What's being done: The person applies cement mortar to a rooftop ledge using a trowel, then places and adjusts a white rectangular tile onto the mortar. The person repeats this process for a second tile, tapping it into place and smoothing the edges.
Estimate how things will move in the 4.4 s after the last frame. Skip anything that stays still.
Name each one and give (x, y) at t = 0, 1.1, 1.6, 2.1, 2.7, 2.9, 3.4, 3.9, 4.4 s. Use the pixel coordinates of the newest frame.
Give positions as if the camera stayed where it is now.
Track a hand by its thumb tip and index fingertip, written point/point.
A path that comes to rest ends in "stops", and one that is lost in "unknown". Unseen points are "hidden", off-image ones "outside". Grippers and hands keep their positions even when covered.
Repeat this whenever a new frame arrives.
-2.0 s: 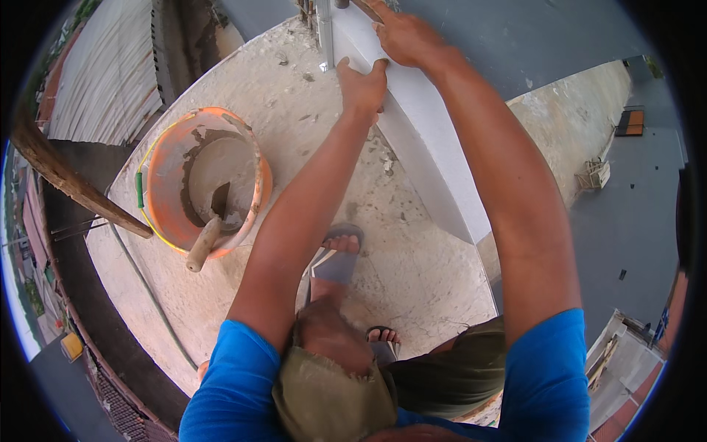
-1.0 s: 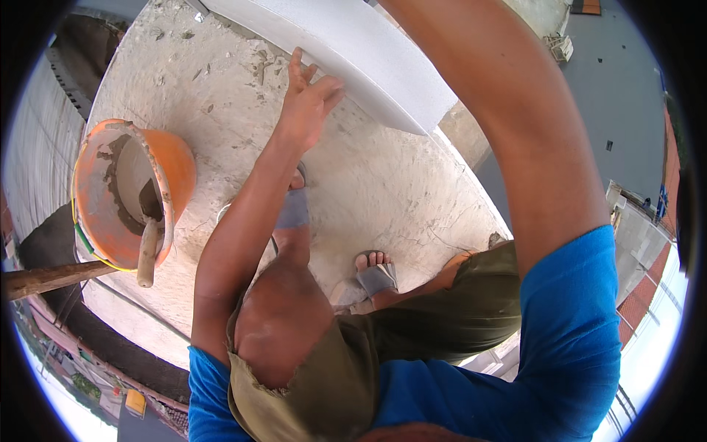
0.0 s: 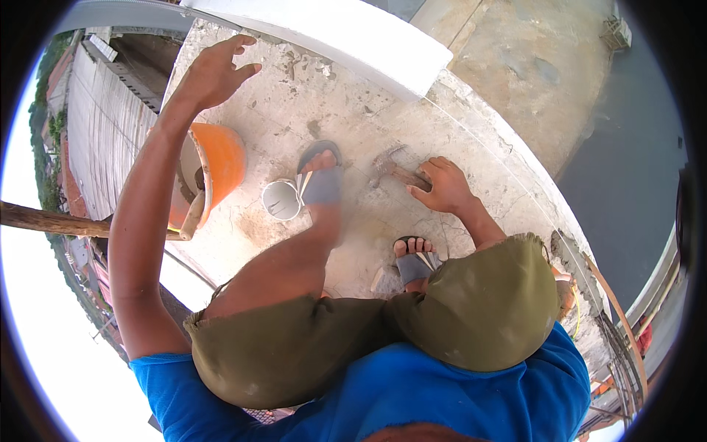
claw hammer with wooden handle: (407, 176) (394, 166) stops
small white block fragment: hidden hidden hidden hidden hidden hidden (441, 242) (363, 167) (359, 166)
left hand: (259, 66)/(249, 39) (259, 114)/(281, 80) (376, 1)/outside (375, 5)/outside outside outside (264, 69)/(262, 48) (362, 174)/(360, 164) (358, 170)/(351, 166)
right hand: (417, 189)/(423, 167) (404, 99)/(441, 76) (435, 323)/(437, 316) (428, 294)/(447, 289) (471, 285)/(485, 288) (479, 299)/(482, 301) (447, 242)/(443, 236) (377, 161)/(374, 164) (368, 156)/(367, 168)

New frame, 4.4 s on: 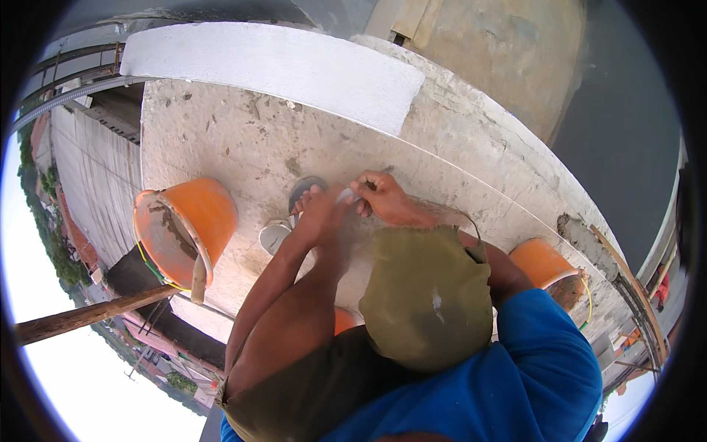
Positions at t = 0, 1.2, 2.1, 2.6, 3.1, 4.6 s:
small white block fragment: (347, 196) (338, 182) (341, 175) stops
left hand: (347, 198)/(340, 194) (339, 185)/(340, 186) (336, 116)/(405, 63) (336, 101)/(398, 55) (355, 108)/(392, 52) (367, 90)/(404, 55)
right hand: (353, 184)/(355, 196) (353, 169)/(355, 191) (393, 127)/(395, 120) (392, 123)/(391, 117) (389, 118)/(390, 112) (390, 119)/(394, 111)

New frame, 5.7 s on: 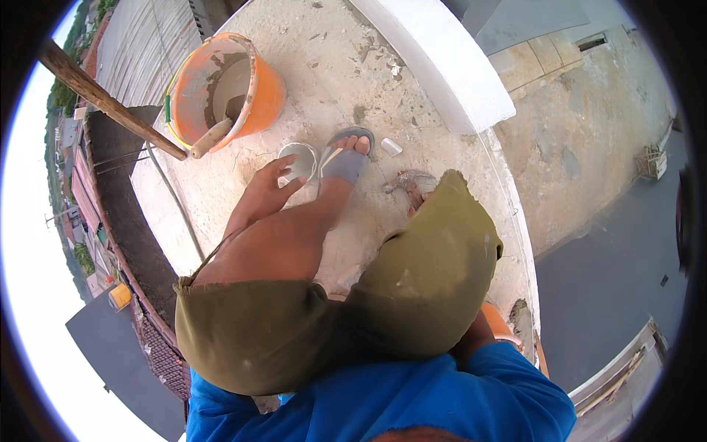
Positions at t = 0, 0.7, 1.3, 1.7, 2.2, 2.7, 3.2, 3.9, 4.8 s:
trowel with pale wooden handle: (223, 125) (223, 125) (242, 101) (259, 93) (284, 74) (321, 70) (235, 43) (261, 141) (361, 131)
orange bucket of smooth mortar with yellow handle: (224, 93) (224, 93) (224, 93) (224, 93) (224, 93) (224, 93) (219, 98) (219, 113) (216, 124)
empty orange bucket: (258, 286) (258, 286) (251, 300) (222, 287) (191, 290) stops
left hand: (304, 177)/(296, 160) (231, 170)/(240, 160) (225, 263)/(225, 265) (173, 264)/(181, 267) (172, 223)/(175, 222) (171, 145)/(194, 143) (183, 115)/(203, 116) (181, 123)/(203, 126) (187, 160)/(199, 153)
right hand: (410, 193)/(432, 181) (256, 146)/(232, 116) (247, 83)/(247, 72) (297, 96)/(298, 77) (332, 86)/(338, 87) (345, 77)/(364, 71) (214, 1)/(211, 15) (283, 160)/(284, 146) (372, 196)/(386, 168)

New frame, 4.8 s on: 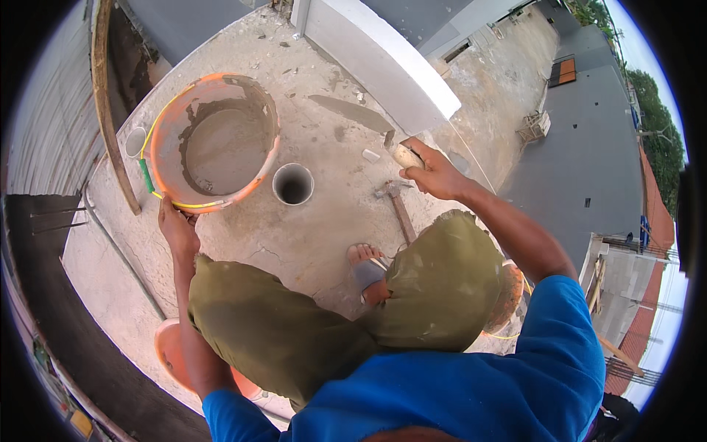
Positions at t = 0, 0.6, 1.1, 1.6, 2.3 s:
trowel with pale wooden handle: (379, 130) (409, 151) (347, 110) (363, 98) (324, 141)
left hand: (164, 195)/(176, 188) (135, 168)/(141, 171) (134, 153)/(141, 164) (134, 154)/(143, 162) (149, 138)/(159, 150)
right hand: (404, 174)/(400, 157) (412, 173)/(414, 169) (352, 129)/(357, 124) (366, 118)/(367, 118) (377, 139)/(360, 125)

